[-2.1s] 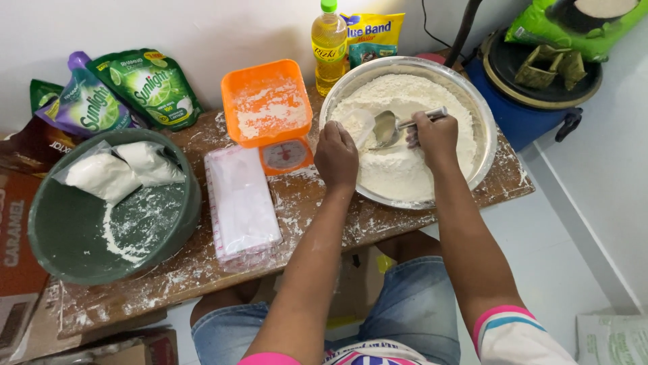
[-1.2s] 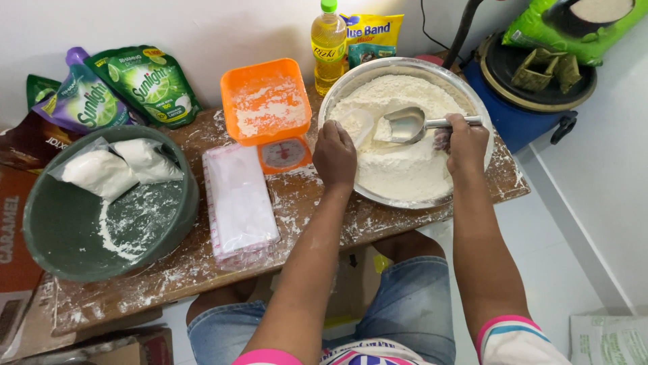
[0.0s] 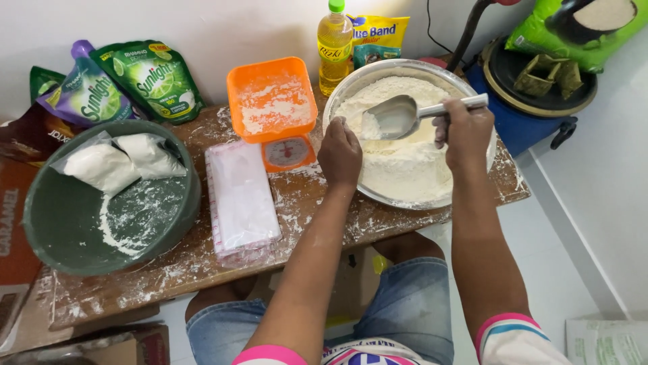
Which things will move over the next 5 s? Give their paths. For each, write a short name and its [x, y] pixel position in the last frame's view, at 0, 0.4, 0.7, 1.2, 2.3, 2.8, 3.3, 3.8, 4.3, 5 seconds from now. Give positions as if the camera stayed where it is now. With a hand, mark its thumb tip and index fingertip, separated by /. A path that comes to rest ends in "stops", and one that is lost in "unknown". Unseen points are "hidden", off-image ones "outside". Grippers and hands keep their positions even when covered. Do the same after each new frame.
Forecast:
metal scoop: [415, 114] [378, 114] [402, 100] [402, 121] [415, 127] stops
clear plastic bag of flour: [356, 126] [354, 128] [355, 122] [359, 124] [356, 124] [359, 122] [379, 98] [388, 64] [281, 69] [254, 77]
left hand: [344, 126]/[344, 121] [346, 128]/[347, 122] [343, 127]/[342, 121] [343, 127]/[342, 123] [344, 126]/[342, 122] [350, 134]/[344, 134] [352, 85]/[347, 84] [356, 45]/[353, 45] [239, 50]/[244, 56] [217, 68]/[224, 75]
right hand: [447, 101]/[442, 109] [381, 98]/[386, 106] [419, 82]/[422, 99] [398, 117]/[407, 121] [365, 118]/[369, 102] [374, 102]/[373, 104] [399, 73]/[407, 75] [409, 43]/[418, 53] [310, 48]/[323, 53] [287, 58]/[293, 61]

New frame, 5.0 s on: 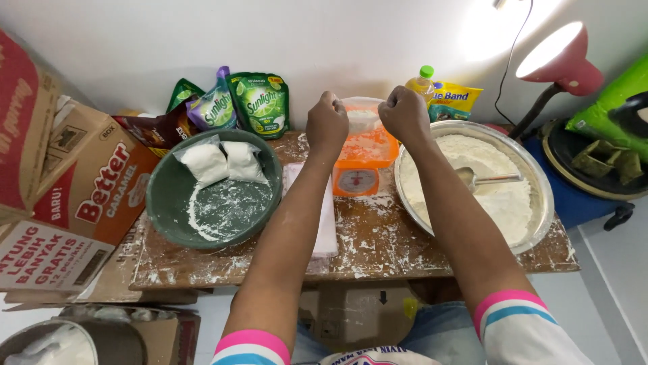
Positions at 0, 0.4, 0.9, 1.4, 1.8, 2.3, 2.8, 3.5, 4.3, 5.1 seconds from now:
clear plastic bag of flour: [361, 117] [358, 128] [358, 129] [360, 129] [360, 129] [360, 129] [360, 129] [360, 129] [361, 124] [414, 113]
left hand: [338, 105]/[340, 111] [334, 118]/[337, 124] [339, 123]/[338, 123] [337, 141]/[333, 136] [337, 140]/[333, 134] [338, 142]/[334, 141] [337, 146]/[335, 142] [340, 135]/[327, 122] [339, 118]/[339, 122] [389, 104]/[388, 109]
right hand: [386, 106]/[390, 109] [376, 120]/[383, 125] [375, 122]/[385, 123] [381, 138]/[391, 128] [382, 141]/[390, 131] [382, 142]/[391, 133] [383, 144]/[391, 136] [385, 136]/[393, 128] [380, 117]/[380, 116] [438, 105]/[439, 101]

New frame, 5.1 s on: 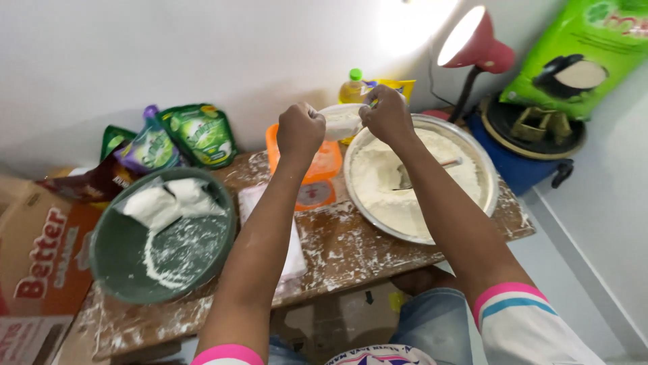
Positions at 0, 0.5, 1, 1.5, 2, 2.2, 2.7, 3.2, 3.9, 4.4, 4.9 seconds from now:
clear plastic bag of flour: [342, 122] [393, 128] [382, 156] [378, 171] [381, 179] [380, 179] [376, 170] stops
left hand: [315, 118]/[317, 122] [370, 128]/[369, 127] [378, 168]/[374, 165] [368, 177]/[367, 179] [368, 175]/[365, 180] [368, 175]/[365, 180] [367, 174]/[364, 176] stops
right hand: [365, 109]/[366, 104] [413, 110]/[414, 105] [395, 134]/[388, 130] [381, 154]/[380, 143] [387, 167]/[392, 158] [387, 164]/[393, 157] [383, 160]/[380, 155] [383, 160]/[381, 154] [433, 159]/[450, 153] [425, 162]/[430, 167] [424, 162]/[433, 165]

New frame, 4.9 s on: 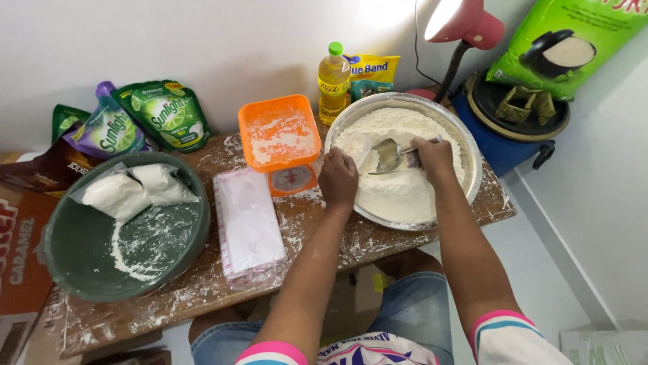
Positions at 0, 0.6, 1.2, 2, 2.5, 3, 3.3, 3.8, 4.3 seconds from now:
metal scoop: [399, 152] [409, 147] [427, 129] [373, 130] [419, 117] [393, 146] [398, 149] [403, 158] [404, 164]
left hand: [343, 154]/[342, 159] [342, 154]/[342, 159] [345, 157]/[345, 148] stops
right hand: [407, 143]/[417, 146] [419, 136]/[424, 144] [451, 121]/[447, 128] [373, 114]/[383, 129] [427, 98]/[432, 106] [393, 136]/[401, 143] [402, 127]/[430, 119] [415, 145]/[425, 142] [362, 136]/[362, 133]

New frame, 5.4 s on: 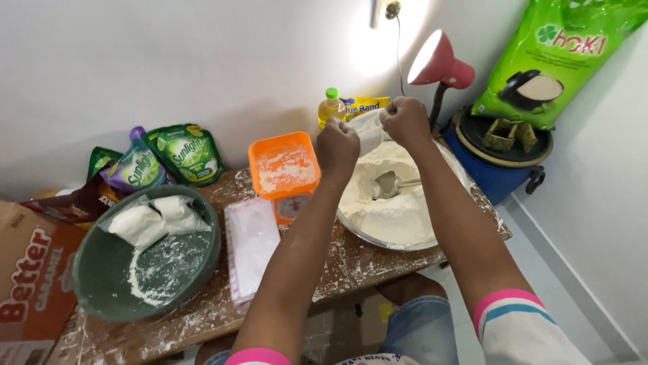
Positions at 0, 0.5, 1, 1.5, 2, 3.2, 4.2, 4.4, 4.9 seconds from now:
clear plastic bag of flour: [369, 132] [357, 123] [284, 137] [278, 141] [280, 157] stops
left hand: [341, 124]/[343, 126] [328, 109]/[333, 110] [252, 130]/[261, 133] [248, 135]/[255, 136] [255, 161]/[260, 161] [253, 168]/[250, 162] [254, 168]/[252, 164] [254, 168]/[252, 164] [259, 162]/[254, 160]
right hand: [383, 111]/[383, 111] [373, 106]/[378, 106] [303, 125]/[309, 123] [295, 128]/[298, 128] [297, 146]/[301, 144] [299, 155]/[305, 148] stops

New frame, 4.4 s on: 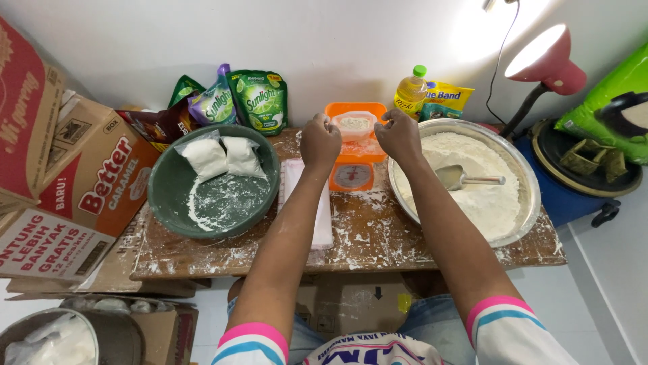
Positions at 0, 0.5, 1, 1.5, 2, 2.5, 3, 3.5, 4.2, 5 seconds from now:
clear plastic bag of flour: [354, 125] [355, 124] [356, 122] [367, 110] [440, 122] [450, 140] [426, 163] stops
left hand: [331, 127]/[329, 124] [336, 123]/[330, 120] [334, 116]/[335, 121] [343, 98]/[340, 104] [418, 107]/[413, 116] [430, 141]/[425, 149] [423, 171]/[410, 165] [411, 166]/[410, 174] [411, 164]/[408, 169] [410, 165]/[408, 165]
right hand: [375, 125]/[382, 121] [372, 122]/[378, 117] [374, 118]/[375, 116] [384, 101]/[387, 99] [461, 109]/[463, 108] [465, 119]/[463, 120] [436, 149]/[430, 146] [433, 166]/[433, 160] [496, 178]/[526, 181] [466, 172]/[463, 181]

